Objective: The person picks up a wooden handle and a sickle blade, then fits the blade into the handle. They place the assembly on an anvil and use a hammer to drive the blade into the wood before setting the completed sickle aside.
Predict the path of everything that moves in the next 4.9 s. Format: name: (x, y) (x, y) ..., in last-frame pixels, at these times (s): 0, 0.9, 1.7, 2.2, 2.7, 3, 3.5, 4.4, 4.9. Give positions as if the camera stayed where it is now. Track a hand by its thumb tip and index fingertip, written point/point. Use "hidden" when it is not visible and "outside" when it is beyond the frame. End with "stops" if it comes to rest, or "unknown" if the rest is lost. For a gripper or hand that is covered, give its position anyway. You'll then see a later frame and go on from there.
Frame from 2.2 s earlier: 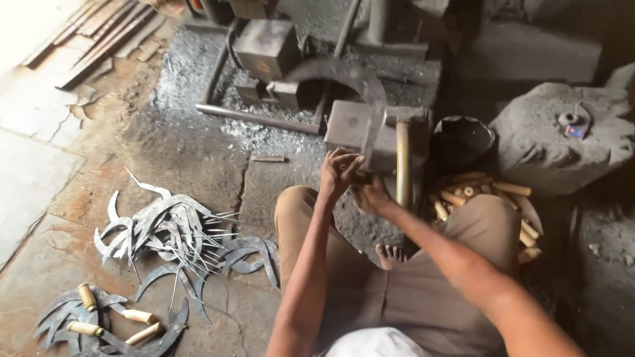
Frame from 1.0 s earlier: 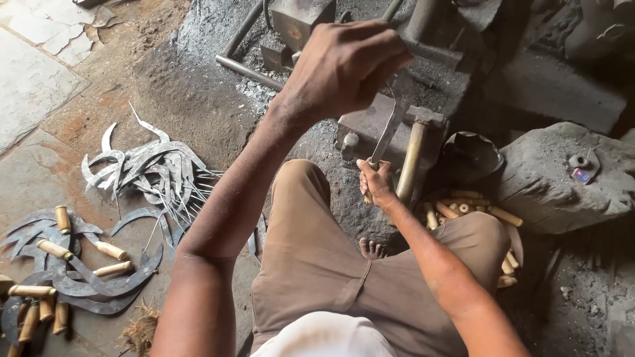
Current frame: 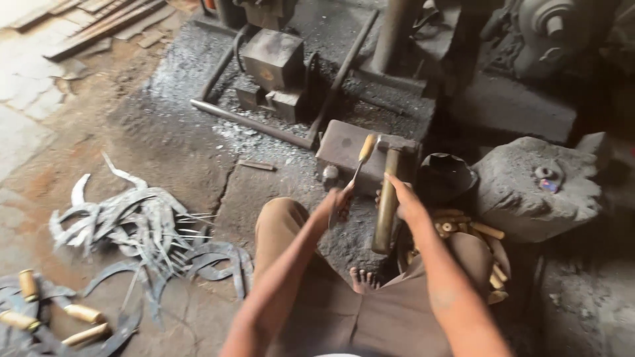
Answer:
sickle with wooden handle: (347, 190) (355, 207) (336, 211) (192, 252) outside outside outside hidden hidden
hammer with wooden shaft: (389, 186) (387, 184) (394, 175) (374, 172) (380, 170) (384, 169) (385, 171) (376, 190) (382, 176)
curved steel sickle blade: (228, 251) (228, 251) (228, 251) (228, 251) (228, 251) (228, 251) (198, 251) (241, 121) (333, 153)
left hand: (353, 182)/(348, 196) (356, 201)/(356, 220) (345, 203)/(338, 212) (199, 225)/(208, 228) (37, 325)/(45, 326) (191, 279)/(193, 280) (244, 275)/(231, 275) (282, 159)/(295, 175) (344, 188)/(345, 202)
right hand: (387, 178)/(386, 184) (375, 185)/(386, 189) (380, 181)/(390, 184) (365, 172)/(374, 173) unknown

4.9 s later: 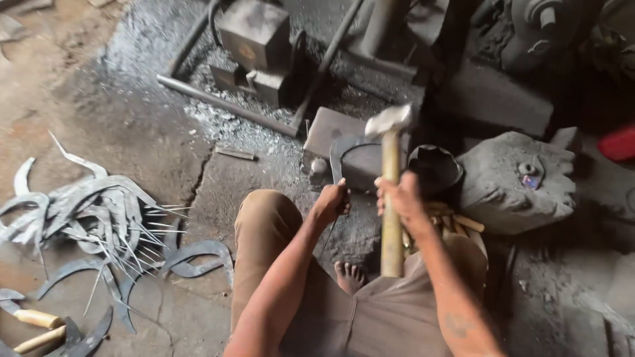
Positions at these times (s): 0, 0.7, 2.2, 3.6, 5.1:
hammer with wooden shaft: (391, 174) (391, 166) (400, 166) (387, 196) (389, 178)
curved steel sickle blade: (339, 149) (344, 160) (331, 155) (327, 167) (318, 135)
left hand: (343, 178)/(345, 193) (346, 184)/(349, 198) (335, 187)/(341, 200) (325, 166)/(320, 169) (313, 145)/(313, 147)
right hand: (377, 183)/(384, 187) (382, 166)/(386, 176) (396, 165)/(405, 167) (376, 183)/(384, 175) (378, 174)/(389, 176)

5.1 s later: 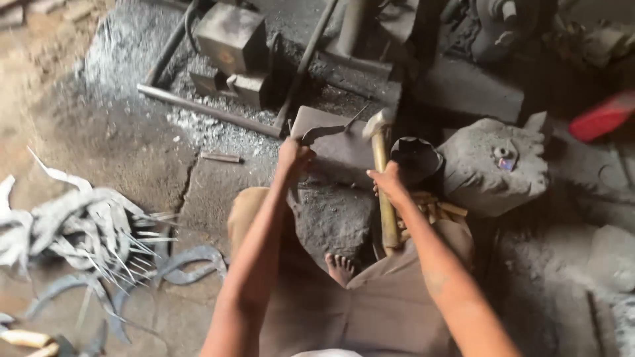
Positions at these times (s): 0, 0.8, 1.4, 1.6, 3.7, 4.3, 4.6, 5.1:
hammer with wooden shaft: (382, 171) (367, 156) (368, 175) (369, 173) (366, 179) stops
curved steel sickle blade: (310, 136) (295, 179) (281, 197) (260, 210) (335, 242) (340, 256) (337, 258) (364, 280)
wooden handle: hidden hidden hidden hidden (523, 178) (515, 164) (502, 166) (468, 176)
left hand: (305, 146)/(305, 149) (284, 190)/(284, 198) (266, 216)/(266, 220) (244, 234)/(246, 232) (287, 263)/(300, 276) (292, 274)/(301, 294) (298, 278)/(305, 296) (332, 322)/(324, 325)
right hand: (371, 168)/(381, 169) (370, 153)/(368, 170) (368, 157)/(371, 175) (361, 155)/(359, 175) (566, 146)/(551, 150) (568, 124)/(552, 139) (562, 124)/(540, 138) (514, 124)/(503, 142)

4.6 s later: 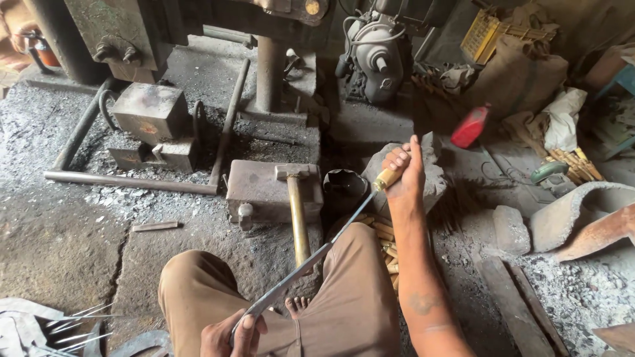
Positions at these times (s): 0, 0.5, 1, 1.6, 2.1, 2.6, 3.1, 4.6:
hammer with wooden shaft: (297, 211) (297, 211) (297, 211) (297, 211) (305, 212) (333, 154) (306, 178) (295, 90)
curved steel sickle blade: (283, 285) (315, 305) (274, 267) (263, 230) (253, 198) hidden hidden hidden
wooden handle: (391, 175) (366, 185) (354, 154) (281, 163) (263, 156) (256, 161) (236, 167) (235, 181)
left hand: (250, 312)/(261, 332) (294, 356)/outside (236, 311)/(238, 314) (281, 178)/(266, 155) (286, 152)/(272, 168) (277, 164)/(265, 176) (259, 170)/(254, 178) (258, 178)/(251, 192)
right hand: (416, 137)/(407, 149) (384, 142)/(380, 155) (368, 106)/(367, 129) (279, 165)/(287, 168) (297, 200)/(296, 203) (320, 148)/(317, 151) (280, 181)/(293, 184) (270, 119)/(272, 117)

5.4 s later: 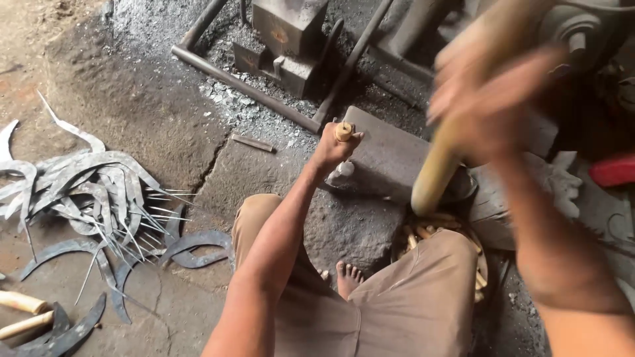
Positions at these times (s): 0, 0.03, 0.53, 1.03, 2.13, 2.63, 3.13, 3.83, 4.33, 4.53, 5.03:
hammer with wooden shaft: (476, 79) (439, 105) (537, 98) (427, 203) hidden hidden outside outside outside (489, 166) (503, 231)
wooden handle: (343, 132) (342, 131) (333, 132) (331, 131) (398, 165) (400, 179) stops
short metal chisel: (253, 144) (253, 144) (253, 144) (253, 144) (253, 144) (266, 137) (306, 113) (405, 137) (413, 142) (413, 141) (287, 127)
left hand: (361, 135)/(350, 147) (361, 135)/(350, 147) (359, 133)/(349, 144) (362, 131)/(349, 140) (372, 148)/(361, 161) (256, 142)/(255, 131) (290, 108)/(295, 105) (390, 147)/(391, 141) (397, 154)/(395, 148) (394, 150)/(390, 145) (317, 120)/(314, 116)
right hand: (463, 76)/(449, 91) (423, 94)/(417, 105) (415, 122)/(429, 129) (402, 192)/(411, 197) unknown

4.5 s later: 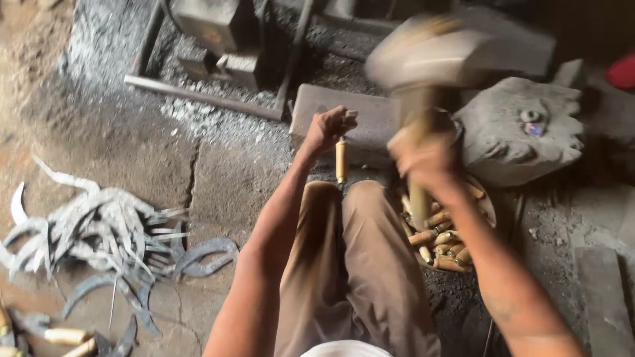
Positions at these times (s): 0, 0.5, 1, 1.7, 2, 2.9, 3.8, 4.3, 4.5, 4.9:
hammer with wooden shaft: (422, 124) (451, 188) (454, 144) (380, 153) (468, 136) (391, 181) outside (373, 113) (389, 72) (374, 127)
curved steel sickle blade: (341, 203) (341, 203) hidden hidden hidden hidden (320, 202) (322, 196) (321, 194) (324, 191)
wooden handle: (341, 161) (341, 161) (344, 140) (331, 150) (316, 172) (305, 164) (324, 132) (329, 126) (328, 120) (329, 119)
short metal chisel: (349, 117) (235, 136) (212, 129) stops
left hand: (351, 127)/(345, 123) (271, 118)/(268, 114) (353, 142)/(344, 149) (344, 139)/(337, 143) (353, 145)/(345, 156) (350, 141)/(345, 144) (338, 133)/(343, 151) (344, 135)/(346, 150) (345, 134)/(347, 150) (342, 128)/(344, 147)
right hand: (381, 157)/(387, 155) (425, 198)/(432, 204) (451, 151)/(428, 149) (402, 128)/(404, 147) (468, 125)/(444, 134) (380, 166)/(376, 174) outside (352, 95)/(357, 104) (373, 70)/(384, 80) (354, 119)/(362, 129)

